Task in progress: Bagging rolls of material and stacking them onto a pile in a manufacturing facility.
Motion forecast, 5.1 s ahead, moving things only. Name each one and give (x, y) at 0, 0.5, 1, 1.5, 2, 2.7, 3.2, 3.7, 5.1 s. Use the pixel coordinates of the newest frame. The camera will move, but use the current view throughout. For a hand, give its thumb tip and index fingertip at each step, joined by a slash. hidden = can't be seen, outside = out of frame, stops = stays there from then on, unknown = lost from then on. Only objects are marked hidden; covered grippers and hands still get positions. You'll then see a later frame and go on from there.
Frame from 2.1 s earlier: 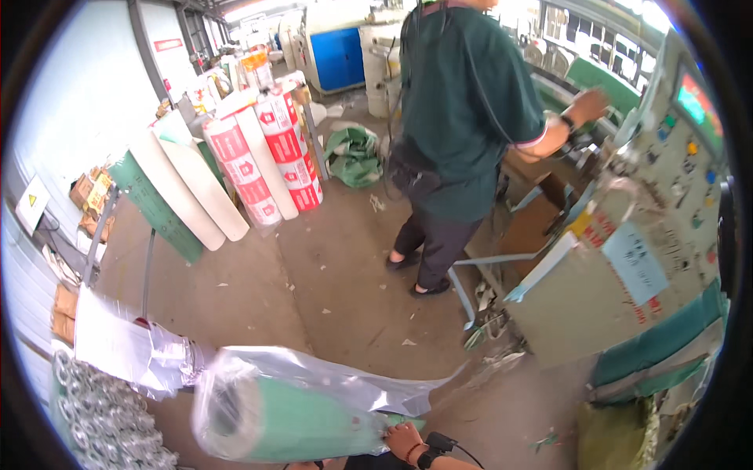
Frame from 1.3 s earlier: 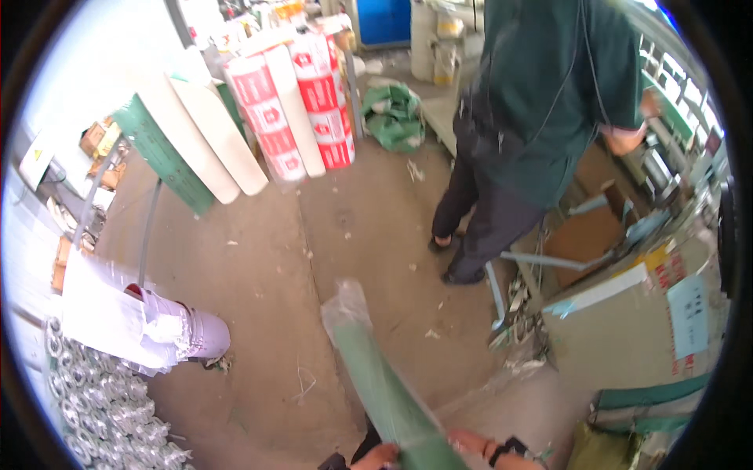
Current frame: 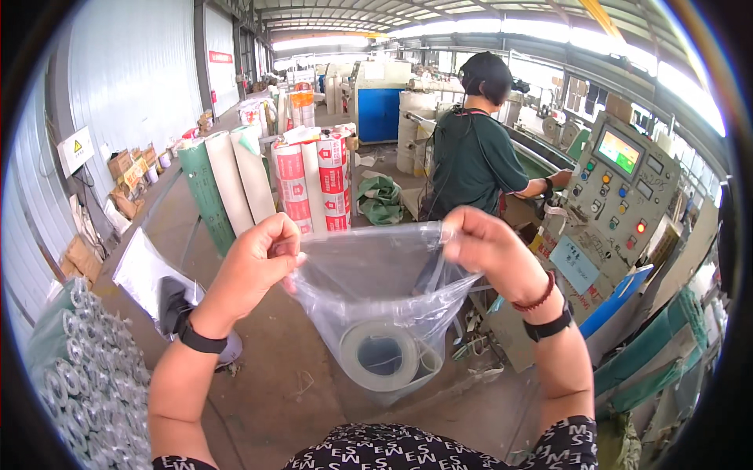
clear plastic bag: (376, 300) (421, 308) (400, 307) (393, 306) (387, 321) (384, 321) (421, 278) (380, 325) (407, 335)
left hand: (302, 256)/(297, 254) (362, 360)/(347, 292) (319, 302)/(331, 303) (372, 259)/(402, 258) (396, 247)/(430, 218) (386, 344)/(380, 359) (398, 353)/(420, 363) (371, 325)/(376, 333) (406, 364)/(417, 351)
right hand: (454, 252)/(449, 246) (473, 355)/(494, 282) (427, 321)/(415, 315) (413, 270)/(408, 247) (375, 324)/(366, 323) (355, 335)/(356, 343) (391, 279)/(381, 306) (411, 389)/(404, 380) (416, 361)/(421, 343)

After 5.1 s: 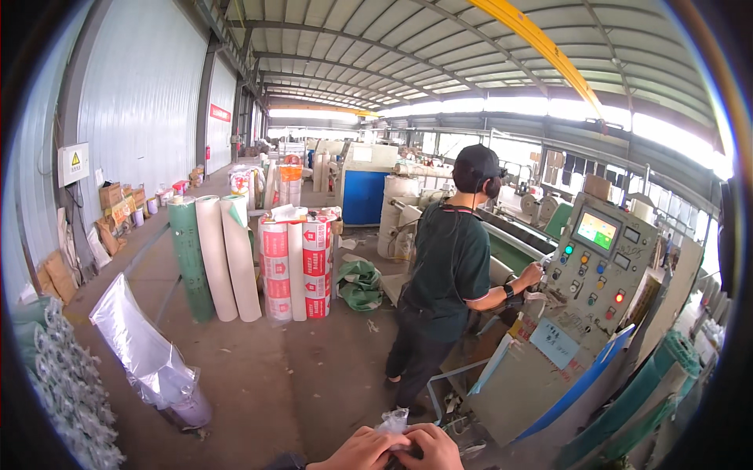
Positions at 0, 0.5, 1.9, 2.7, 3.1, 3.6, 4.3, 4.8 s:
green material roll: (368, 462) (368, 462) (368, 462) (368, 462) (186, 469) (214, 437) (97, 373) hidden
clear plastic bag: (395, 429) (400, 447) outside (323, 464) (132, 454) (192, 439) (94, 370) hidden
left hand: (395, 454)/(406, 443) (401, 443)/(408, 434) (369, 436)/(364, 429) (320, 442)/(328, 434) outside (230, 464)/(246, 460) (119, 398)/(127, 388) unknown
right hand: (404, 452)/(409, 436) (409, 445)/(417, 437) (389, 464)/(376, 444) (379, 457)/(374, 447) (197, 412)/(187, 383) (289, 364)/(291, 347) (262, 384)/(260, 385) (84, 326)/(79, 332)

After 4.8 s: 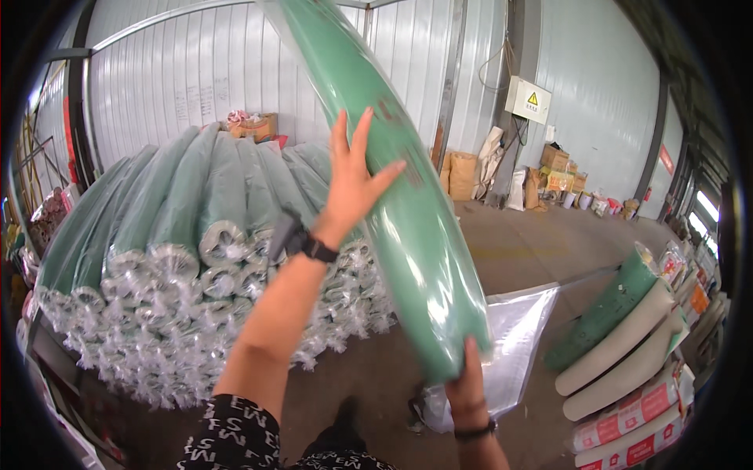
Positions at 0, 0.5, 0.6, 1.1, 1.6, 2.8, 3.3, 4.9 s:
green material roll: (394, 188) (337, 198) (344, 195) (343, 198) (338, 191) (338, 191) (338, 191) hidden
clear plastic bag: (394, 188) (337, 199) (344, 196) (343, 198) (338, 191) (338, 191) (338, 191) hidden
left hand: (393, 159)/(364, 114) (348, 207)/(340, 195) (354, 210)/(345, 198) (353, 204)/(351, 195) (369, 193)/(366, 183) (367, 199)/(364, 188) (363, 193)/(361, 186) (476, 316)/(485, 318)
right hand: (472, 342)/(454, 328) (372, 242)/(382, 243) (376, 246)/(385, 248) (373, 251)/(378, 255) (403, 231)/(429, 231) (385, 219)/(387, 207) (412, 230)/(415, 221) (466, 426)/(461, 435)

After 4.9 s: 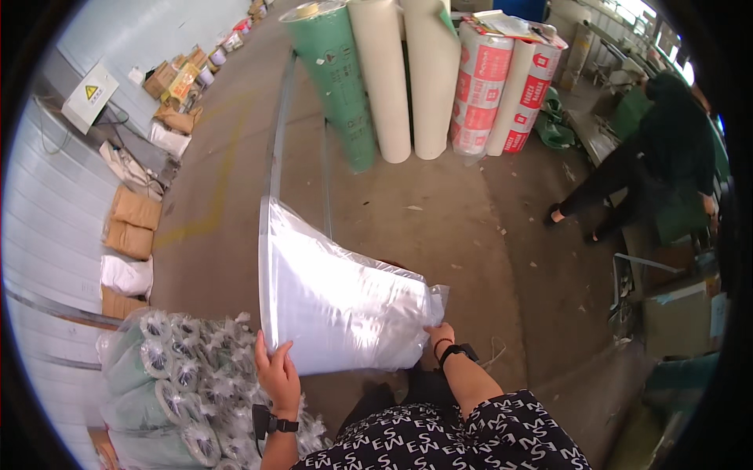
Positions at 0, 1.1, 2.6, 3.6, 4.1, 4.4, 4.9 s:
clear plastic bag: (341, 300) (342, 366) outside (629, 435) (642, 403) (657, 379) (684, 367)
left hand: (284, 359)/(289, 346) (303, 422)/(316, 435) outside/(555, 469) (643, 431)/(641, 437) (658, 390)/(658, 394) (677, 351)/(677, 355) (687, 373)/(684, 377)
right hand: (424, 327)/(433, 330) (335, 434)/(337, 417) outside (625, 449)/(621, 451) (658, 414)/(659, 415) (666, 395)/(663, 395) (681, 374)/(679, 371)

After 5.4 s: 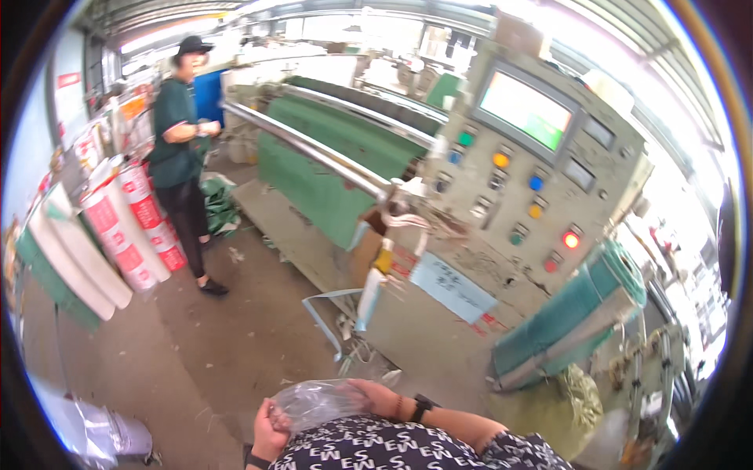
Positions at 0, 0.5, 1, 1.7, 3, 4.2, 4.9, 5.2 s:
clear plastic bag: (315, 403) (395, 378) (385, 394) (395, 376) (497, 405) (439, 419) (384, 434) (355, 402)
green material roll: (316, 162) (316, 162) (316, 162) (256, 369) (309, 407) outside outside outside
left hand: (270, 398)/(273, 407) (365, 370)/(373, 377) (333, 413)/(339, 410) (268, 355)/(247, 331) (310, 427)/(297, 411) (384, 435)/(371, 392) outside (346, 459)/(346, 445)
right hand: (354, 388)/(340, 387) (416, 377)/(405, 381) (409, 357)/(407, 371) (422, 356)/(415, 358) (589, 393)/(582, 387) (442, 450)/(432, 435) outside (413, 443)/(415, 441)

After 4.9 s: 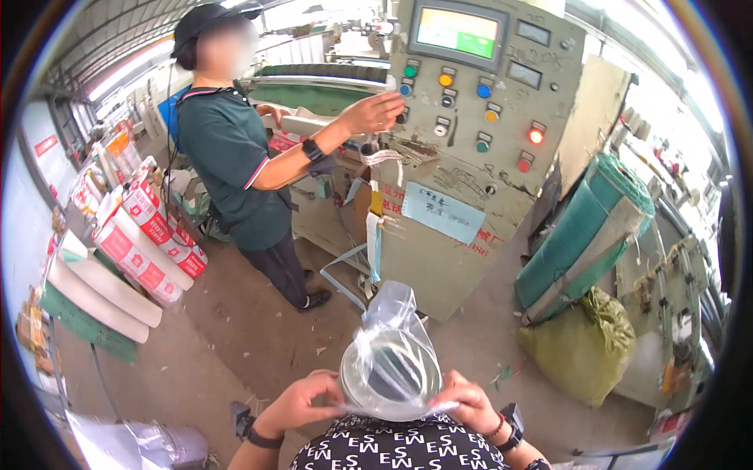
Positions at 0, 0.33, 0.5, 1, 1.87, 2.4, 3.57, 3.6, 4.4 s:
clear plastic bag: (391, 352) (369, 337) (368, 333) (320, 445) (290, 397) (348, 409) (432, 364) (419, 361) (439, 288)
green material roll: (391, 376) (391, 376) (391, 376) (323, 429) (295, 380) (371, 416) (388, 364) stops
left hand: (341, 413)/(340, 403) (372, 399)/(369, 384) (380, 399)/(372, 382) (350, 443)/(342, 439) (390, 429)/(389, 425) (480, 404)/(479, 401) (307, 399)/(283, 398) (301, 388)/(275, 387) (402, 375)/(397, 364)
right hand: (443, 409)/(431, 406) (433, 371)/(434, 368) (411, 357)/(409, 352) (371, 410)/(367, 405) (386, 400)/(385, 398) (480, 383)/(479, 385) (504, 259)/(472, 231) (494, 262)/(466, 234) (492, 216)/(470, 241)

